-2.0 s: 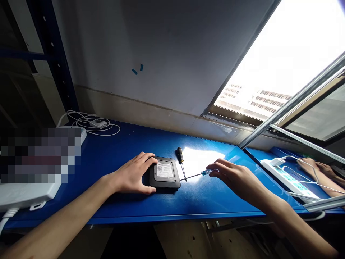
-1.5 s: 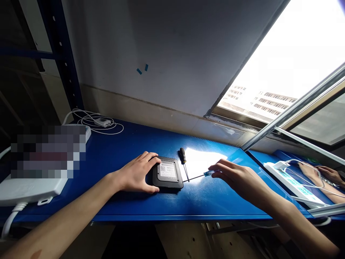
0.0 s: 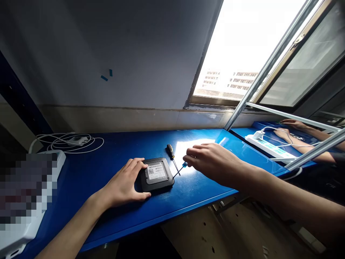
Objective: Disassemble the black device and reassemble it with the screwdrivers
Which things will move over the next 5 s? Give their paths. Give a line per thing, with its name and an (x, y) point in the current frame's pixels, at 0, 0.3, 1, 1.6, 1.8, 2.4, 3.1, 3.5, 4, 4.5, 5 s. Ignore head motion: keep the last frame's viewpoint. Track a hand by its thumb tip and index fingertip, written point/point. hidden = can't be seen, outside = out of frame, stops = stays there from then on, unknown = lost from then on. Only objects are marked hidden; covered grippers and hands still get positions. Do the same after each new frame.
blue-handled screwdriver: (184, 165) (191, 175) (186, 159) (185, 157) (183, 155) (177, 155) (190, 158) (191, 150) (198, 157) stops
left hand: (148, 193)/(147, 170) (147, 193)/(147, 171) (145, 192)/(146, 171) (146, 193)/(147, 171) (145, 193)/(147, 171) (144, 191)/(146, 171) (145, 192)/(147, 167) (150, 191)/(147, 156) (150, 190)/(145, 156) (149, 196)/(148, 159) (150, 198)/(150, 161)
right hand: (191, 158)/(188, 164) (200, 171)/(194, 172) (195, 156)/(190, 156) (195, 155)/(189, 155) (192, 151)/(187, 152) (186, 148)/(183, 150) (196, 161)/(193, 159) (189, 154)/(189, 153) (160, 154)/(164, 160) (157, 153)/(161, 159) (161, 157)/(159, 157)

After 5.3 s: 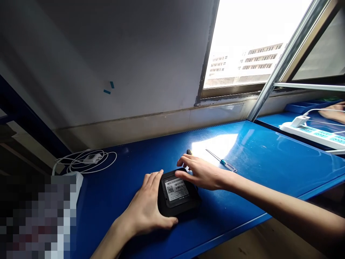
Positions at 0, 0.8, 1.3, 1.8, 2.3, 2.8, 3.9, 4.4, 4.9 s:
black device cover with label: (177, 191) (175, 183) (177, 171) (176, 170) (176, 168) (183, 160) (171, 154) (168, 160) (167, 153)
black device base with green circuit board: (181, 210) (161, 201) (152, 207) stops
left hand: (173, 220)/(165, 172) (161, 227)/(151, 169) (128, 230)/(123, 180) (69, 191)/(52, 177) (126, 188)/(122, 167) (184, 179)/(191, 145) (174, 166)/(166, 138) (163, 172)/(158, 146) (161, 162)/(152, 139)
right hand: (176, 174)/(179, 169) (193, 205)/(176, 160) (187, 186)/(183, 153) (186, 186)/(183, 154) (185, 184)/(183, 151) (186, 177)/(183, 140) (176, 176)/(167, 141) (177, 177)/(168, 142) (172, 170)/(170, 135)

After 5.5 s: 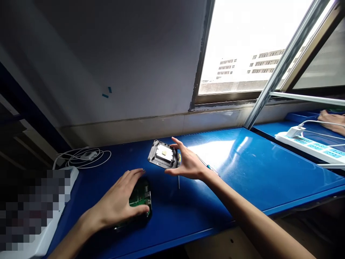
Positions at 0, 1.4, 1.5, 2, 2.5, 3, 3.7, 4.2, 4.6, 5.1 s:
black and yellow screwdriver: (179, 164) (179, 164) (177, 169) (172, 155) (163, 164) (162, 164) (159, 164) (157, 165) (157, 166) (160, 167)
black device cover with label: (163, 155) (159, 192) (160, 191) (164, 194) stops
black device base with green circuit board: (135, 203) (109, 197) stops
left hand: (149, 203)/(146, 171) (162, 216)/(158, 174) (167, 212)/(159, 174) (171, 212)/(161, 179) (173, 213)/(163, 181) (173, 213)/(162, 181) (173, 214)/(164, 182) stops
right hand: (166, 173)/(171, 137) (168, 158)/(172, 149) (169, 157)/(175, 153) (176, 149)/(179, 135) (171, 159)/(170, 144) (170, 159)/(170, 146) (172, 158)/(168, 147) (170, 158)/(166, 149) (170, 159)/(167, 152) (176, 158)/(167, 149)

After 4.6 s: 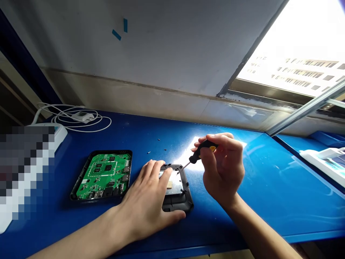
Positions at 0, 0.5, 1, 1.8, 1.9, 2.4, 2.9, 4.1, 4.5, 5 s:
black and yellow screwdriver: (194, 158) (197, 160) (195, 158) (198, 156) stops
right hand: (203, 150)/(207, 138) (215, 150)/(210, 135) (213, 149)/(209, 133) (212, 145)/(210, 132) (208, 144)/(210, 132) (215, 143)/(213, 130) (214, 145)/(212, 130) (209, 143)/(213, 132) (209, 142)/(212, 129) (210, 145)/(213, 131)

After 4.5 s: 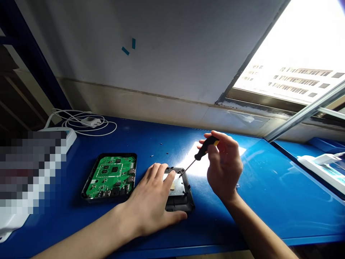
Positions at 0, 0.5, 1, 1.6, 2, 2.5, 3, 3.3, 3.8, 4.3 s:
black and yellow screwdriver: (198, 156) (198, 158) (199, 157) (205, 151) (205, 152) (192, 152) (195, 150) (197, 148) (215, 147) (199, 149)
small black screw: hidden hidden hidden (182, 161) (185, 164) (178, 162) (180, 163) (182, 155) (187, 148) (183, 158)
right hand: (208, 146)/(211, 134) (209, 148)/(211, 136) (208, 147)/(212, 138) (213, 144)/(223, 133) (211, 145)/(220, 131) (197, 148)/(200, 138) (198, 146)/(200, 136) (203, 146)/(207, 136) (222, 149)/(235, 139) (211, 145)/(217, 135)

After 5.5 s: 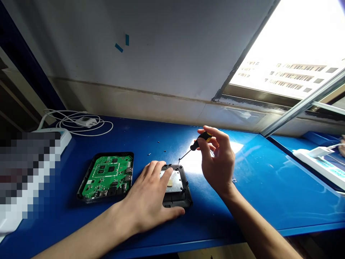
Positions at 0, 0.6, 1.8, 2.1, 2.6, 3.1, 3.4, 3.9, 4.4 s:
black and yellow screwdriver: (194, 147) (201, 145) (202, 142) (204, 149) (195, 162) (194, 164) (197, 166) (198, 170) (198, 169)
small black screw: (179, 160) (178, 153) (179, 144) stops
right hand: (200, 139)/(202, 129) (210, 140)/(220, 128) (213, 129)/(219, 122) (212, 132)/(214, 123) (201, 146)/(203, 135) (201, 148)/(203, 136) (212, 150)/(204, 143) (213, 154)/(205, 148) (214, 154)/(205, 146)

